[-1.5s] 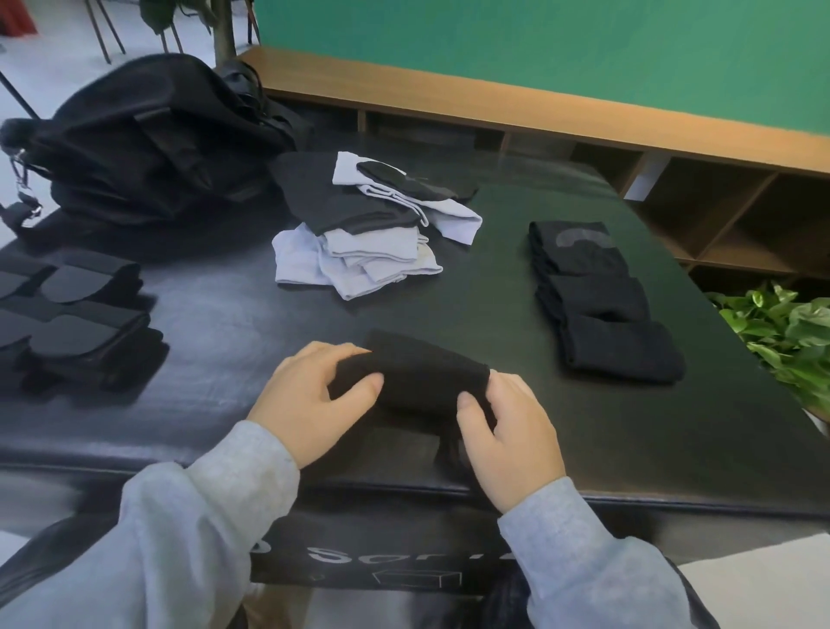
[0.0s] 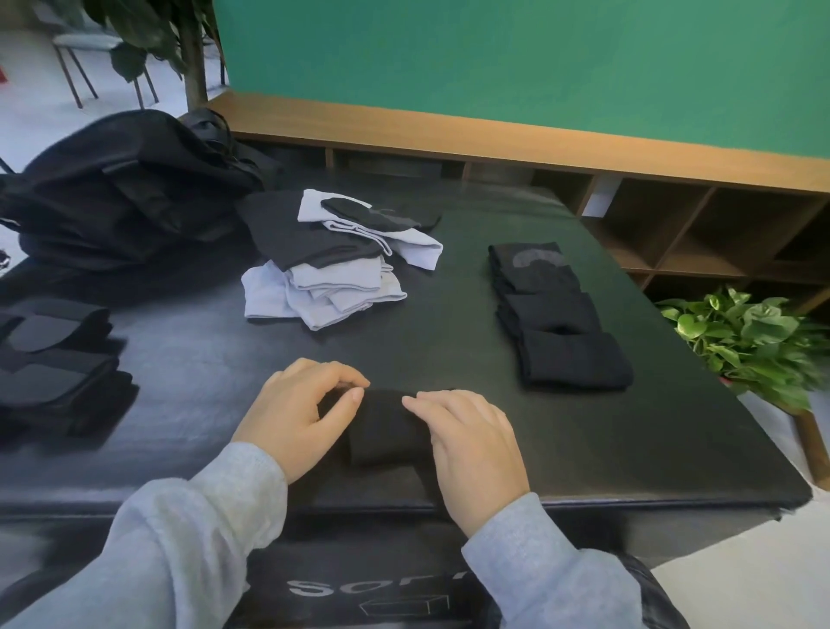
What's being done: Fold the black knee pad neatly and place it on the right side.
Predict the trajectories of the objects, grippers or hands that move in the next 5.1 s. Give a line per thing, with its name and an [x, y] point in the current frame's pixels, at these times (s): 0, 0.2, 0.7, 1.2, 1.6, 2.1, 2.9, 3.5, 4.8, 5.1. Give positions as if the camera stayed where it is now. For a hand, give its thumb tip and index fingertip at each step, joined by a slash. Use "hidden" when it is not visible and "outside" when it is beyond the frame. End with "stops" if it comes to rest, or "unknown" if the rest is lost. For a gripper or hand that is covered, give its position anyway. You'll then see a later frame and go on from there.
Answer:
black knee pad: [396, 425] [413, 428] [528, 420] [582, 425] [597, 404] [596, 396] stops
black knee pad with gray ring: [301, 236] [301, 236] [301, 236] [301, 236] [301, 236] [301, 236] [301, 236] [305, 239] [328, 346] [343, 357]
left hand: [355, 388]/[367, 388] [351, 388]/[367, 385] [353, 390]/[366, 392] [353, 392]/[366, 391] [353, 396]/[365, 398] [352, 386]/[357, 373] [335, 291]/[310, 244] [334, 313]/[315, 277] [369, 433]/[356, 371] [351, 427]/[343, 407]
right hand: [438, 434]/[407, 401] [460, 436]/[432, 401] [574, 434]/[552, 404] [525, 436]/[530, 406] [543, 402]/[548, 363] [422, 380]/[432, 336] [416, 358]/[417, 335] [418, 354]/[427, 321] [396, 416]/[378, 392] [405, 423]/[387, 404]

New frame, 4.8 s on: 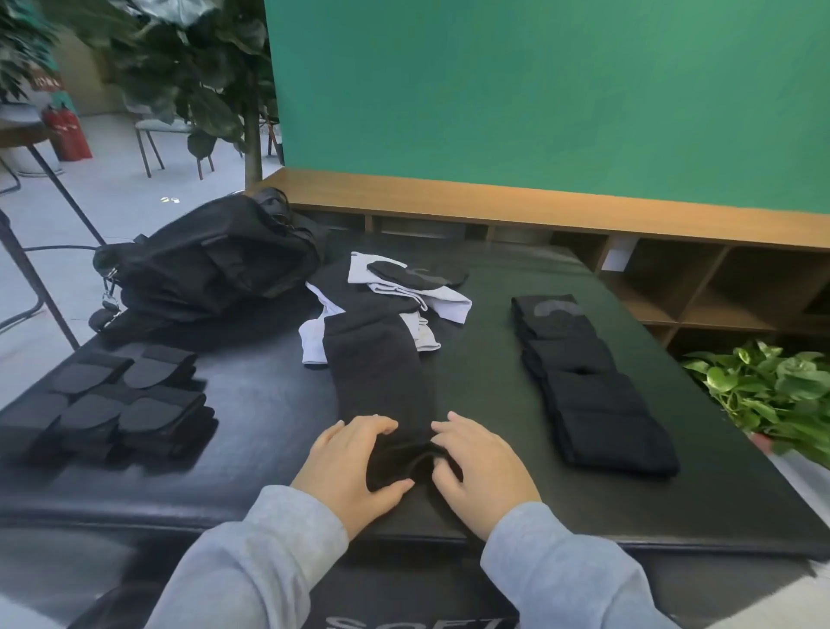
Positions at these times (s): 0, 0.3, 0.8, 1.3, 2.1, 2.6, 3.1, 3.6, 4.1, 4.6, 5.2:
black knee pad with gray ring: [380, 389] [392, 399] [396, 409] [392, 408] [430, 422] [421, 429] [437, 453] [421, 452] [418, 431] [412, 438] [417, 433]
left hand: [412, 468]/[400, 412] [399, 460]/[389, 444] [375, 430]/[347, 461] [338, 454]/[369, 452] [406, 481]/[397, 459] [380, 440]/[390, 430] [379, 427]/[388, 417] [378, 408]/[385, 407] [419, 488]/[411, 459] [410, 498]/[410, 459] [380, 438]/[381, 434]
right hand: [436, 453]/[418, 432] [443, 460]/[426, 443] [450, 438]/[456, 456] [439, 428]/[436, 392] [448, 441]/[441, 438] [450, 438]/[446, 459] [477, 444]/[467, 438] [492, 491]/[451, 475] [465, 478]/[439, 450] [446, 478]/[438, 471] [449, 452]/[461, 481]

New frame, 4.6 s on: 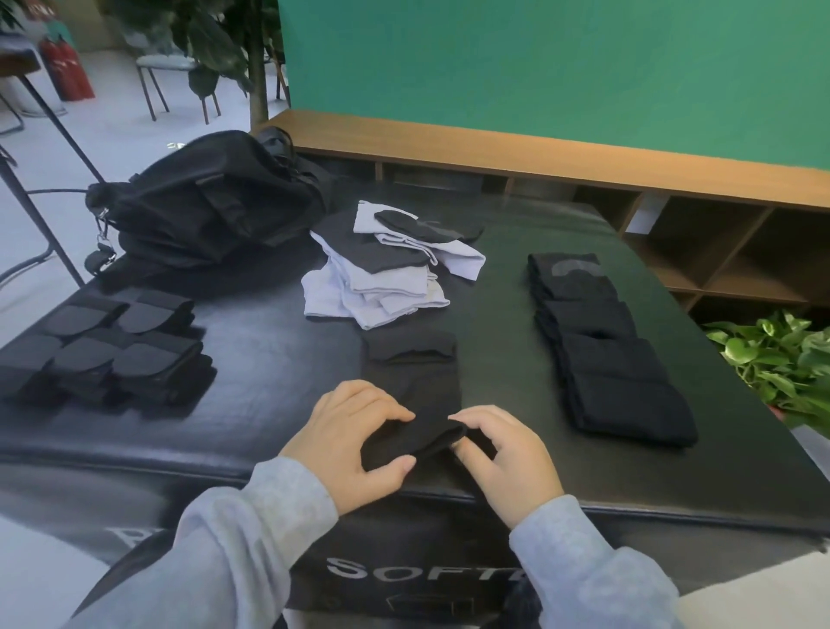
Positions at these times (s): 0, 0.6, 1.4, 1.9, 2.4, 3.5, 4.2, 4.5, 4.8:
left hand: [410, 455]/[411, 416] [382, 394]/[382, 390] [368, 411]/[394, 413] [390, 430]/[401, 399] [379, 416]/[396, 398] [377, 394]/[382, 386] [374, 385]/[382, 387] [387, 373]/[373, 371] [380, 382]/[359, 352]
right hand: [448, 437]/[441, 429] [452, 412]/[464, 441] [467, 419]/[445, 412] [430, 433]/[440, 400] [457, 437]/[445, 400] [456, 417]/[462, 409] [456, 412]/[456, 397] [461, 387]/[462, 393] [459, 378]/[473, 398]

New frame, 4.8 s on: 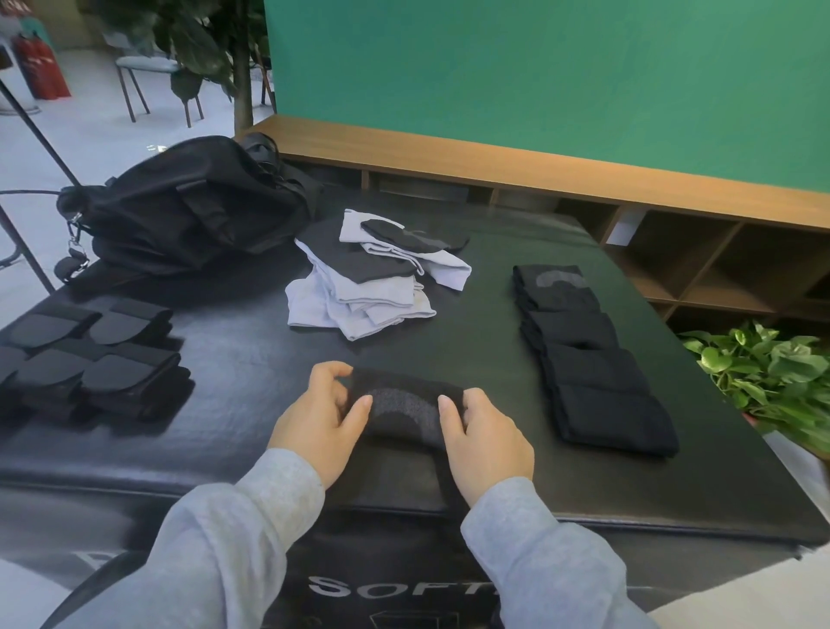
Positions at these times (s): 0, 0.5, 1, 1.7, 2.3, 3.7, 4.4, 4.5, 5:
black knee pad: [616, 421] [616, 421] [616, 421] [616, 421] [616, 421] [602, 420] [616, 386] [613, 364] [574, 289]
black knee pad with gray ring: [402, 409] [413, 415] [429, 426] [479, 330] [561, 263] [553, 268] stops
left hand: [365, 394]/[345, 363] [373, 394]/[384, 384] [389, 420]/[417, 385] [432, 328]/[426, 316] [523, 277]/[538, 257] [562, 409]/[541, 380] [568, 375]/[561, 357] [566, 357]/[568, 353] [560, 283]/[548, 267]
right hand: [446, 390]/[460, 410] [425, 409]/[451, 368] [443, 430]/[464, 394] [509, 328]/[541, 320] [592, 268]/[586, 258] [647, 420]/[656, 407] [657, 389]/[680, 377] [657, 367]/[674, 361] [612, 293]/[602, 281]

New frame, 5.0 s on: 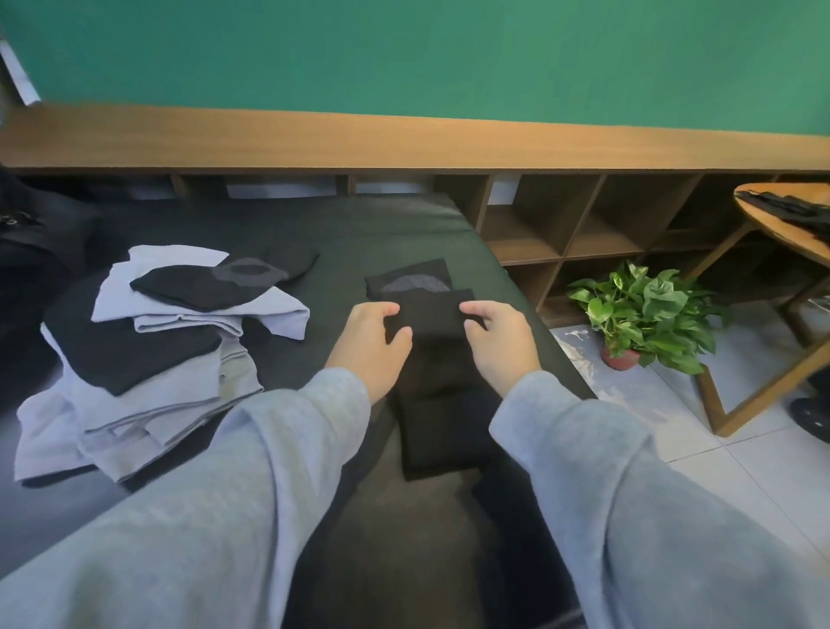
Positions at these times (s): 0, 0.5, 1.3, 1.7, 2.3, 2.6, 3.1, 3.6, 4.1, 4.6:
black knee pad with gray ring: [114, 345] [114, 345] [63, 306] [72, 412] [147, 547] [135, 573] [157, 558] [155, 552] [218, 572] [271, 567]
left hand: [408, 324]/[395, 298] [330, 351]/[331, 317] [118, 327]/[136, 318] [100, 503]/[124, 486] outside outside outside/[80, 614] outside outside/[141, 567] [158, 586]/[200, 544]
right hand: [472, 317]/[461, 300] [426, 322]/[409, 307] [254, 397]/[220, 384] [180, 477]/[143, 438] outside outside [210, 616]/[234, 557] [178, 583]/[215, 527] [233, 602]/[246, 596] [300, 568]/[316, 559]

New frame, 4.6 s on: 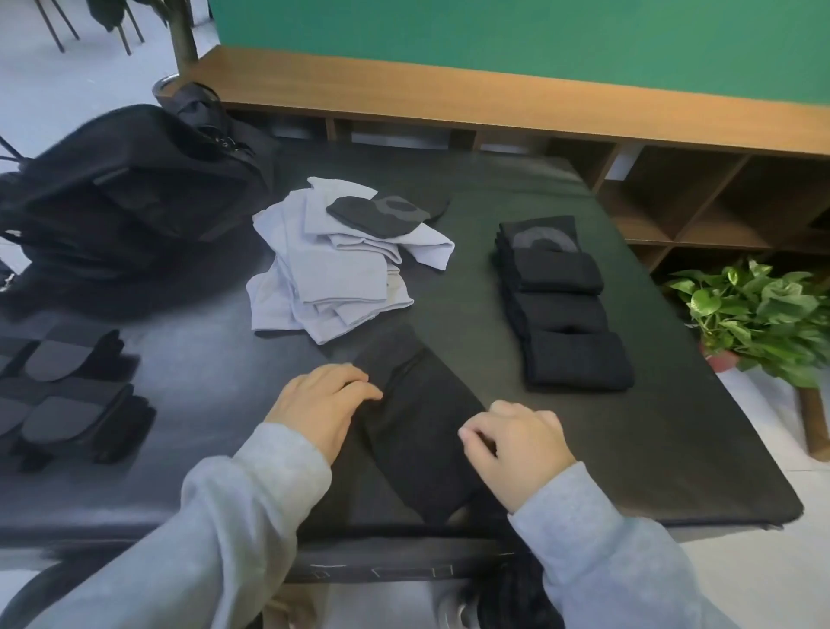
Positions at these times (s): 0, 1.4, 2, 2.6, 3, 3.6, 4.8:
black knee pad with gray ring: [423, 425] [412, 405] [411, 399] [421, 428] [423, 414] [418, 431] [548, 358]
left hand: [337, 422]/[373, 398] [369, 439]/[371, 425] [392, 464]/[390, 423] [377, 438]/[372, 446] [387, 378]/[376, 382] [391, 403]/[398, 379] [533, 361]/[539, 324]
right hand: [463, 420]/[455, 429] [451, 427]/[461, 418] [440, 462]/[435, 426] [471, 432]/[469, 437] [470, 393]/[495, 424] [448, 414]/[437, 353] [588, 342]/[581, 327]

